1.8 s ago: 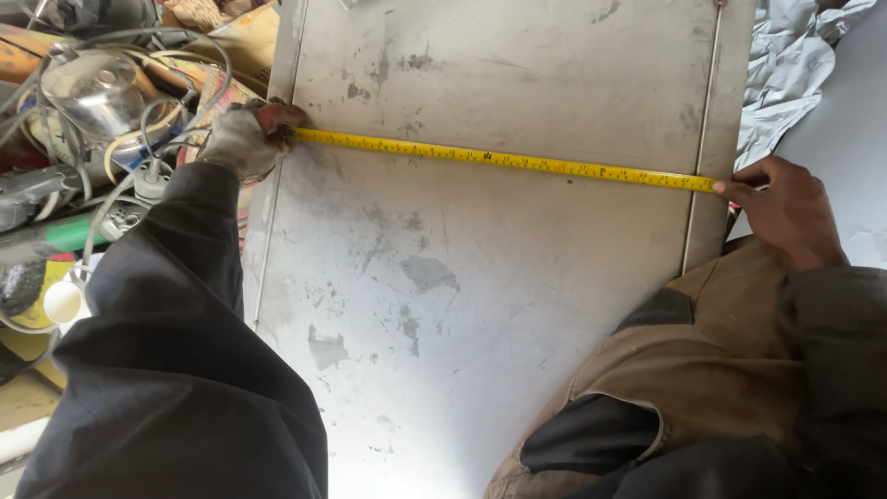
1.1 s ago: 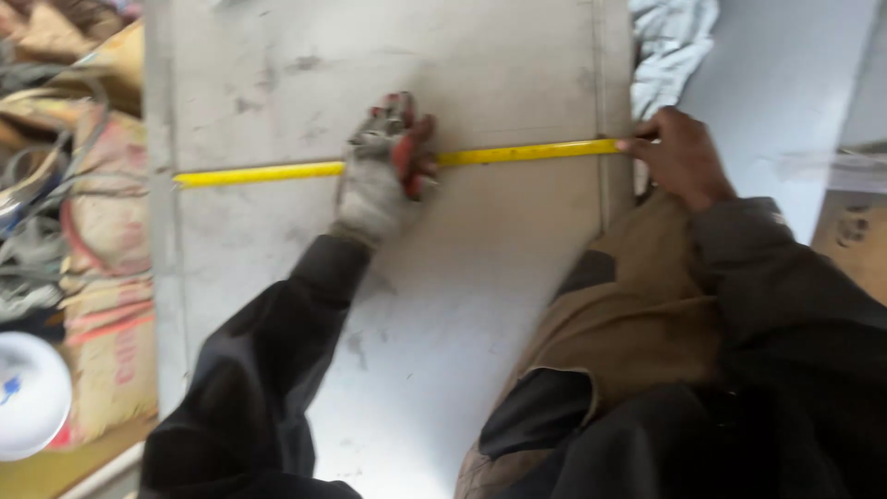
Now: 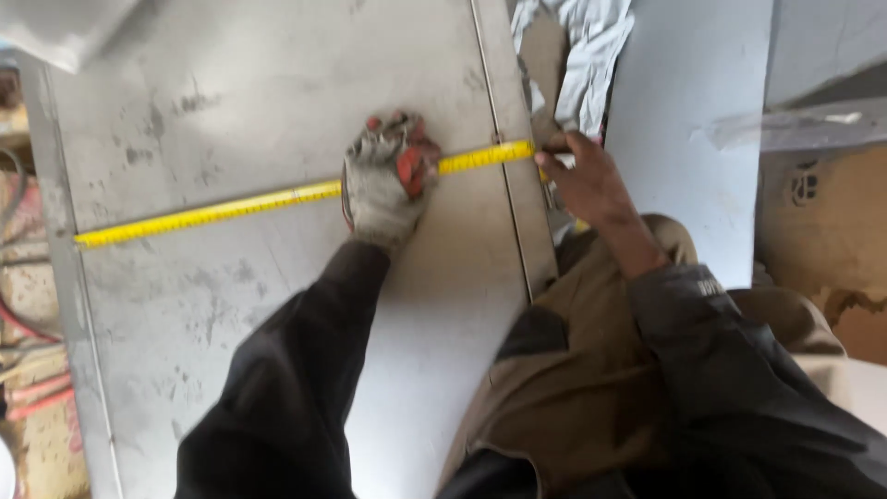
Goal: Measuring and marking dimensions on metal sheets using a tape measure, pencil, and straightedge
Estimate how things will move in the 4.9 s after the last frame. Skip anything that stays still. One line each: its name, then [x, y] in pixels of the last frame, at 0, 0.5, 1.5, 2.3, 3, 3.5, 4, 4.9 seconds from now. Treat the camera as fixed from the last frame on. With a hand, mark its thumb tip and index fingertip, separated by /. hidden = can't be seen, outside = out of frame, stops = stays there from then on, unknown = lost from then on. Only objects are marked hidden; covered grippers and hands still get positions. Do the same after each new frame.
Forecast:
yellow tape measure: [308, 195] [269, 192] [305, 200] [303, 202] [308, 203] [564, 184] [671, 111] [395, 258]
left hand: [439, 156]/[437, 146] [432, 171]/[428, 169] [401, 172]/[419, 161] [405, 175]/[421, 162] [409, 173]/[417, 161] [568, 125]/[565, 95] [638, 181]/[650, 90] [377, 295]/[394, 282]
right hand: [536, 145]/[546, 138] [527, 148]/[542, 137] [521, 156]/[541, 148] [523, 156]/[541, 149] [535, 144]/[536, 139] [566, 182]/[570, 181] outside [442, 206]/[405, 238]

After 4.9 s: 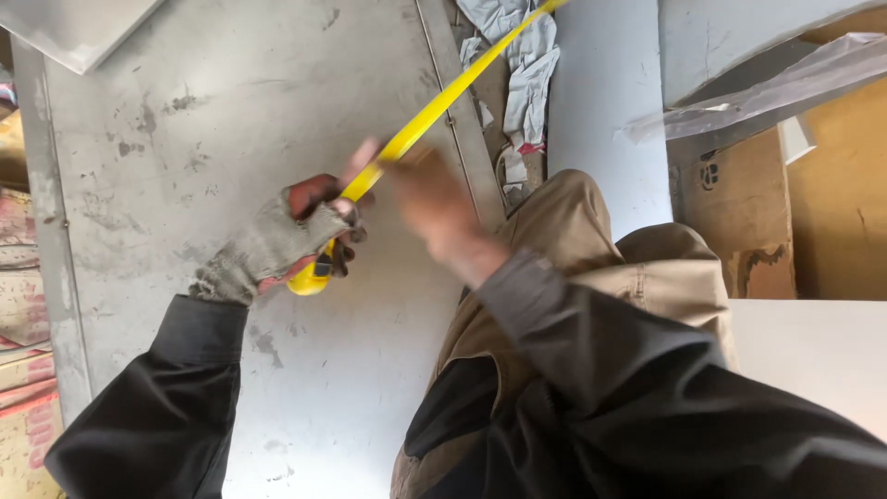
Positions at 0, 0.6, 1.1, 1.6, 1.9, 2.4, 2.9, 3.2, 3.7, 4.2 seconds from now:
yellow tape measure: [363, 183] [369, 202] [318, 217] [371, 149] [377, 140] [386, 167] [394, 168] [395, 165] [403, 184] [400, 182]
short yellow pencil: hidden hidden hidden hidden [518, 116] [495, 94] [491, 95] [491, 96] [452, 94] [431, 109]
left hand: [350, 209]/[363, 209] [288, 267]/[266, 287] [247, 274]/[237, 281] [359, 145]/[354, 174] [369, 139]/[363, 168] [317, 165]/[313, 185] [331, 196]/[328, 215] [341, 199]/[337, 217] stops
right hand: [398, 138]/[370, 167] [541, 60]/[523, 74] [475, 103]/[492, 130] [462, 117]/[476, 134] [506, 101]/[498, 96] [480, 102]/[482, 98] [481, 103]/[481, 102] [480, 102]/[480, 93] [448, 96]/[456, 92] [428, 114]/[426, 107]

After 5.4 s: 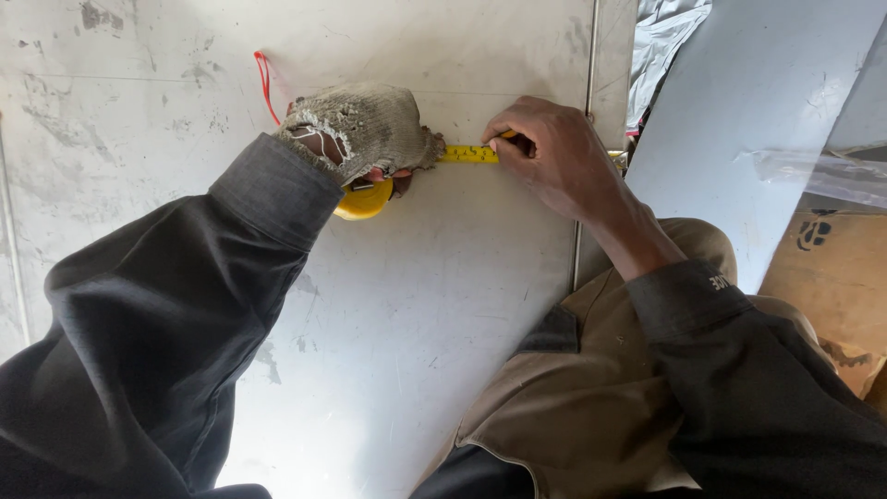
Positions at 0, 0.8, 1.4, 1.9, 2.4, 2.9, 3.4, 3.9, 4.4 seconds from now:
yellow tape measure: [457, 154] [458, 154] [451, 158] [447, 209] [417, 212] [289, 168] [278, 113] [298, 143] [300, 176]
short yellow pencil: [507, 134] [504, 135] [503, 132] [520, 158] [541, 190] hidden hidden hidden hidden
left hand: [377, 162]/[363, 185] [376, 162]/[359, 186] [418, 156]/[385, 202] [428, 208]/[399, 240] [394, 264]/[401, 240] [344, 170]/[355, 164] [25, 141]/[3, 126] [112, 168]/[82, 91] [39, 114]/[45, 85]
right hand: [494, 136]/[487, 141] [494, 141]/[488, 145] [485, 138]/[481, 138] [643, 122]/[615, 112] [518, 196]/[519, 170] [427, 270]/[440, 261] [563, 160]/[564, 156] [560, 177]/[561, 180] [545, 230]/[563, 183]

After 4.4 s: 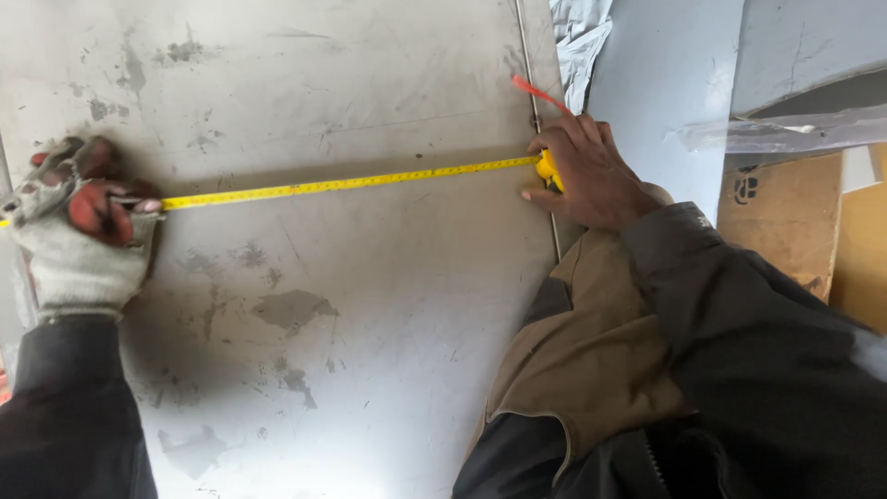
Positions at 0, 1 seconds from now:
yellow tape measure: [312, 187] [336, 169]
left hand: [71, 172]/[74, 148] [128, 231]/[166, 205]
right hand: [530, 197]/[535, 154] [498, 145]/[507, 134]

